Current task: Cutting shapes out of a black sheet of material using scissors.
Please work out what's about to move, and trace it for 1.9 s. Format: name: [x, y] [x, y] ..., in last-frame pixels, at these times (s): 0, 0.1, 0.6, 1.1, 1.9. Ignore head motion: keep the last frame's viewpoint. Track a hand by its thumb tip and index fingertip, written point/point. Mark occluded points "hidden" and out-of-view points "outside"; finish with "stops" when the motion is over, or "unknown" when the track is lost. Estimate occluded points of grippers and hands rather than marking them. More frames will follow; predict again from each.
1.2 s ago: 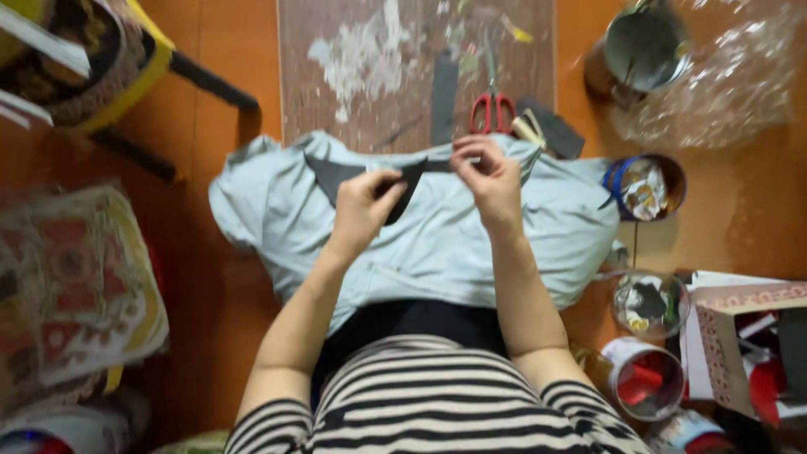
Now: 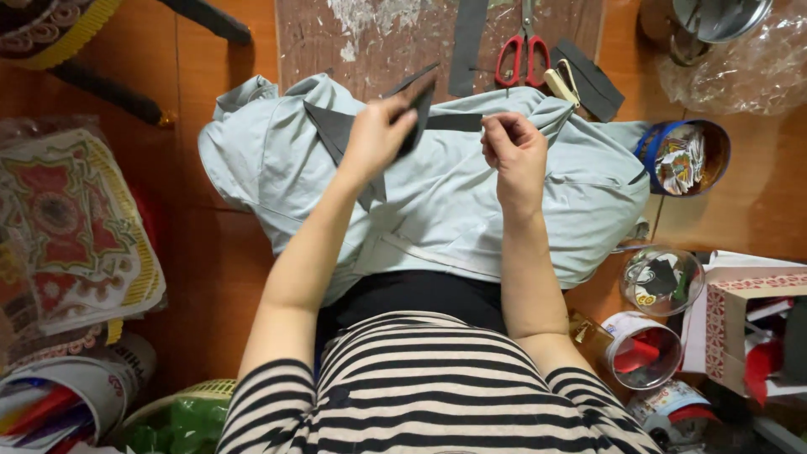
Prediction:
small folded black sheet piece: [415, 108] [416, 87] [402, 47] stops
large angular black sheet piece: [338, 136] [338, 136] [361, 141] [355, 155] [376, 156]
left hand: [414, 114]/[410, 110] [413, 76]/[408, 67] [348, 108]/[333, 86] [354, 136]/[338, 113] [366, 156]/[377, 144]
right hand: [491, 119]/[486, 123] [492, 122]/[487, 127] [425, 157]/[421, 147] [376, 172]/[374, 164] [413, 155]/[404, 134]

